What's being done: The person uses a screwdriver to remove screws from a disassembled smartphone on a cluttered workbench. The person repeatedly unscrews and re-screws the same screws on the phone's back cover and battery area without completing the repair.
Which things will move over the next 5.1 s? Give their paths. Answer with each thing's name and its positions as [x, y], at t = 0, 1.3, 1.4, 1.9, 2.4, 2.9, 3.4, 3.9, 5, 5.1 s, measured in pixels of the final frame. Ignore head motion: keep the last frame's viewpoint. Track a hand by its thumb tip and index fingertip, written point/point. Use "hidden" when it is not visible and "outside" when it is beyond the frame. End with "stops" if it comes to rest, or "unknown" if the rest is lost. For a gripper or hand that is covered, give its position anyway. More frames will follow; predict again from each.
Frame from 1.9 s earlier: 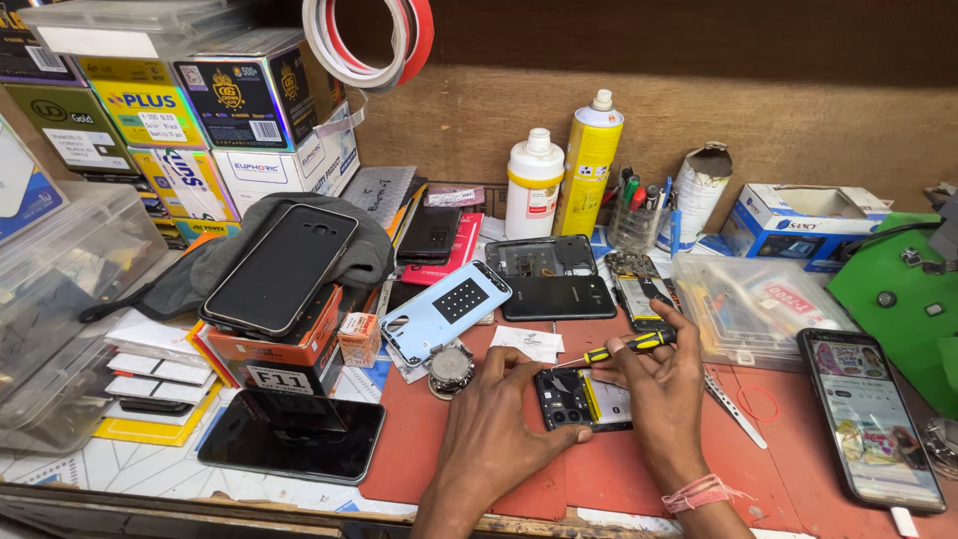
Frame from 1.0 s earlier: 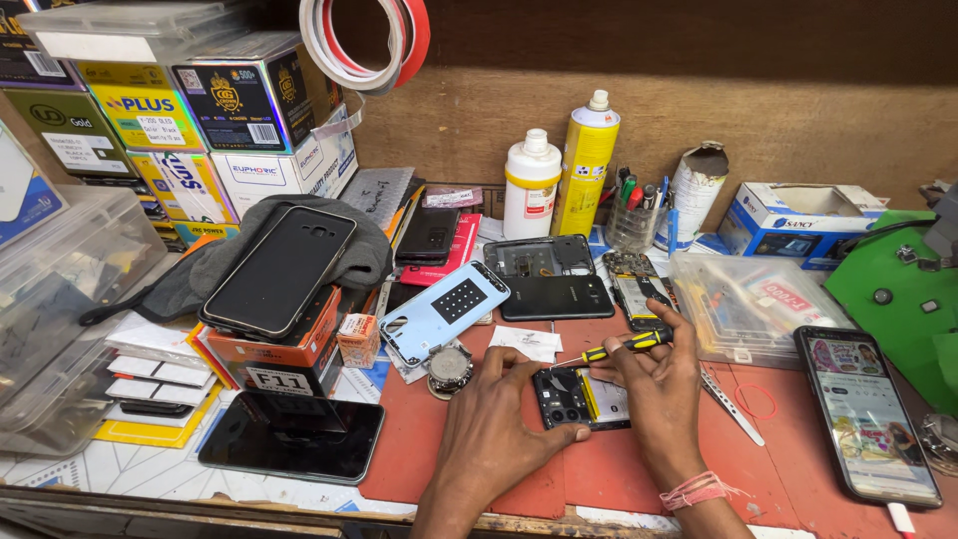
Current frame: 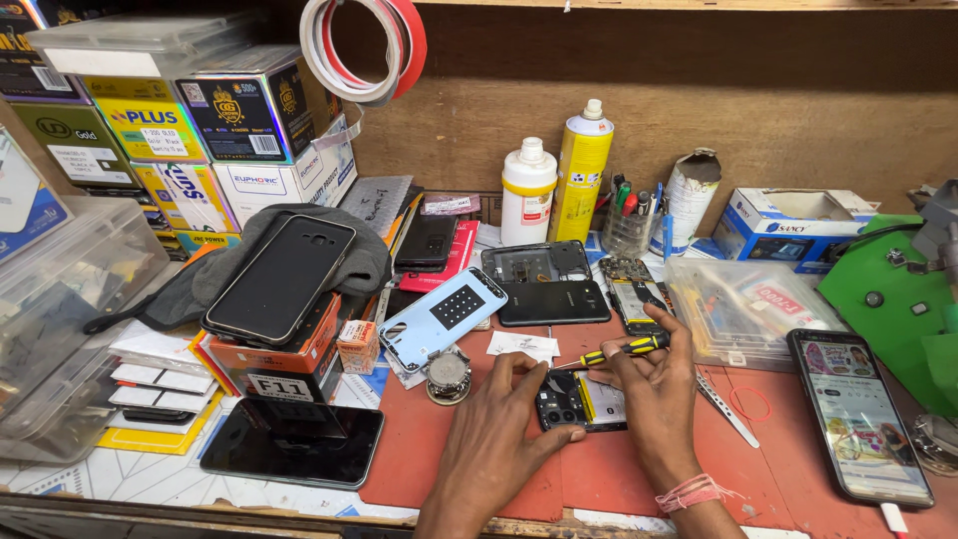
left hand: [581, 440]/[539, 365] [582, 436]/[523, 343] stops

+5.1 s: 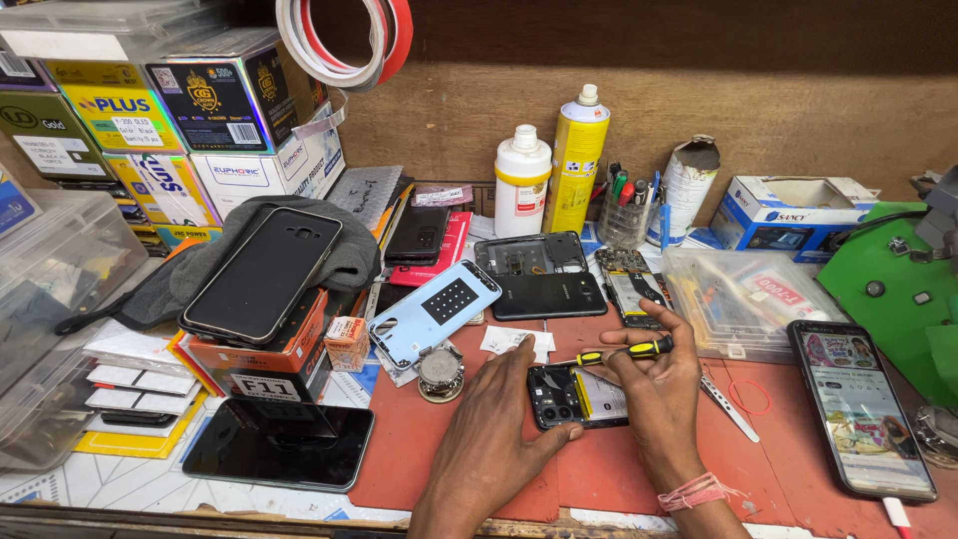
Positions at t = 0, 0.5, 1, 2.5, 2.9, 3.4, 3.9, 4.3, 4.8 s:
yellow and black screwdriver: [611, 353] [612, 353] [622, 341] [609, 342] [607, 342] [602, 345] [582, 342] [566, 322] [556, 322]
left hand: [577, 435]/[519, 344] [577, 434]/[534, 358] [580, 433]/[537, 361] [582, 436]/[530, 358] [581, 435]/[531, 359] [580, 437]/[538, 358] [573, 438]/[536, 359] [575, 439]/[534, 359] [574, 437]/[525, 356]
right hand: [610, 352]/[643, 304] [609, 351]/[644, 303] [625, 334]/[685, 297] [594, 347]/[653, 289] [595, 347]/[653, 289] [584, 358]/[645, 284] [565, 358]/[602, 277] [554, 343]/[576, 245] [560, 337]/[540, 260]

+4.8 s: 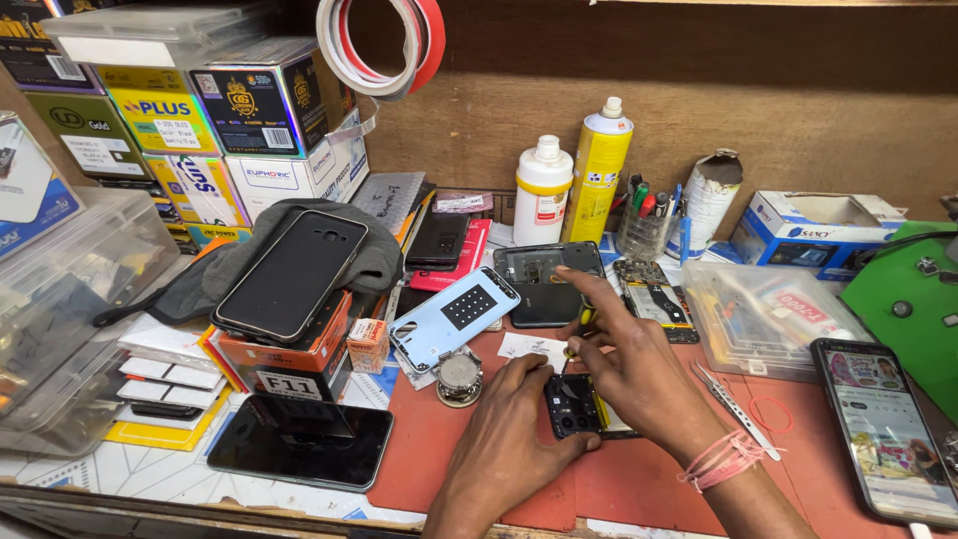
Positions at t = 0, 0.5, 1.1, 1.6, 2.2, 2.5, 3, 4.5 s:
yellow and black screwdriver: [579, 331] [589, 337] [595, 340] stops
right hand: [583, 346]/[565, 269] [578, 339]/[615, 256] [586, 346]/[618, 284] [589, 352]/[614, 287] [587, 355]/[626, 284] [574, 349]/[617, 289] stops

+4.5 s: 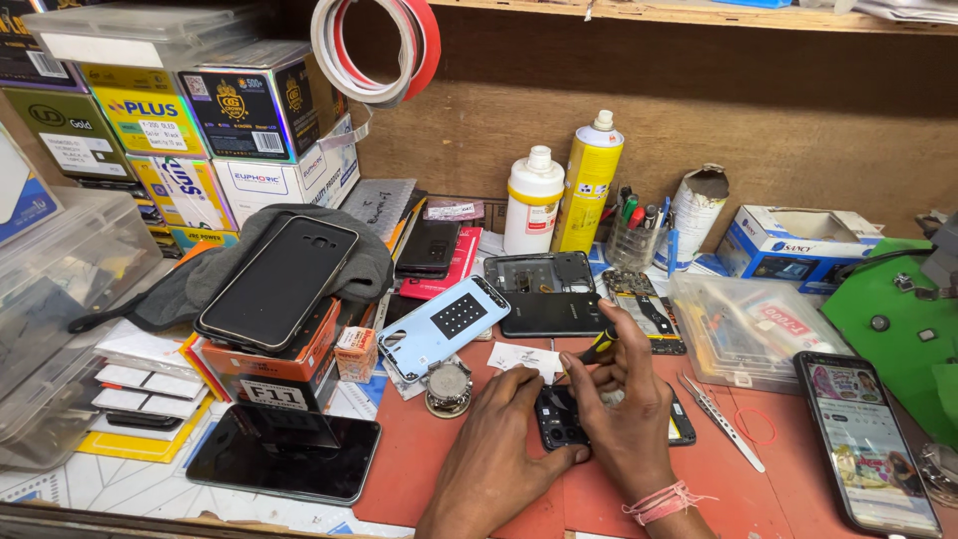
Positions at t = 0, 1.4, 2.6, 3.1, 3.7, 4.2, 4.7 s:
yellow and black screwdriver: [590, 353] [590, 353] [584, 352] [589, 360] [587, 354] [586, 344] [573, 336]
right hand: [568, 361]/[609, 299] [570, 362]/[603, 303] [578, 364]/[603, 299] [561, 365]/[604, 309] [563, 365]/[617, 299] [569, 356]/[599, 283] [555, 359]/[591, 267]

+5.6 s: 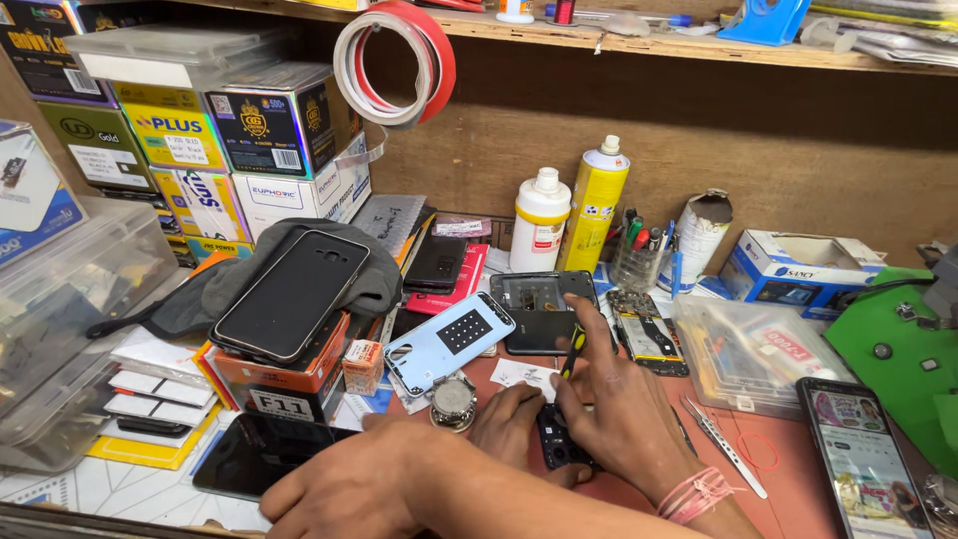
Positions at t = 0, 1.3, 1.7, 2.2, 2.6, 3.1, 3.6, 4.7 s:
yellow and black screwdriver: [573, 353] [582, 351] [584, 354] [584, 353] [605, 364] [592, 376] [584, 397] [621, 381]
left hand: [582, 474]/[544, 391] [588, 471]/[542, 389] [587, 473]/[541, 391] [591, 472]/[542, 388] [459, 366]/[497, 330] [421, 381]/[492, 407] [418, 373]/[472, 423] [536, 410]/[525, 415]
right hand: [560, 384]/[578, 288] [563, 363]/[580, 295] [559, 361]/[582, 295] [557, 361]/[578, 301] [593, 374]/[634, 307] [575, 387]/[628, 332] [574, 406]/[608, 341] [603, 383]/[658, 347]

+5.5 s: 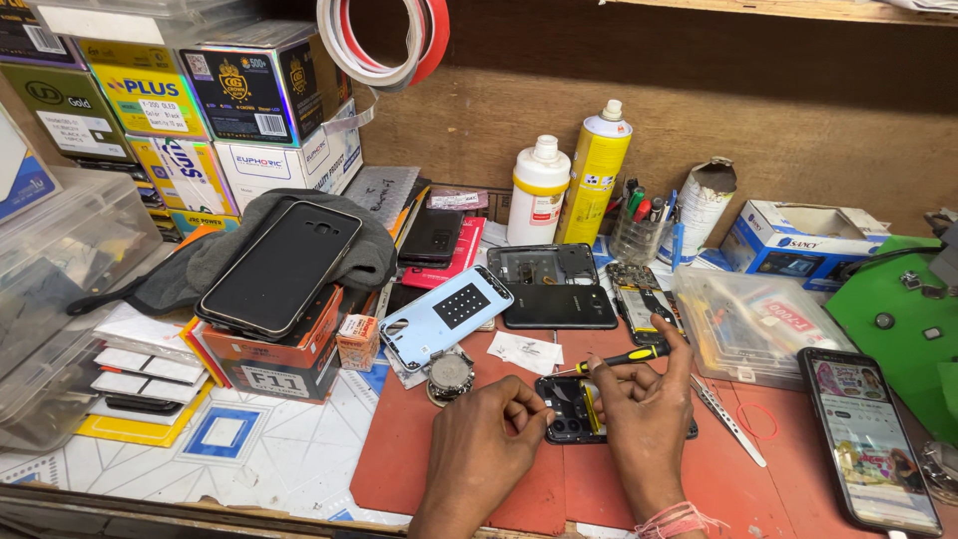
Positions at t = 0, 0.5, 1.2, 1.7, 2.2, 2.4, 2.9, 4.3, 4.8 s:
left hand: [547, 417]/[534, 413] [549, 416]/[535, 413] [549, 417]/[536, 415] [549, 416]/[535, 413] [550, 415]/[534, 412] [549, 415]/[535, 394] [544, 418]/[535, 364] [545, 414]/[527, 370] [546, 414]/[528, 373]

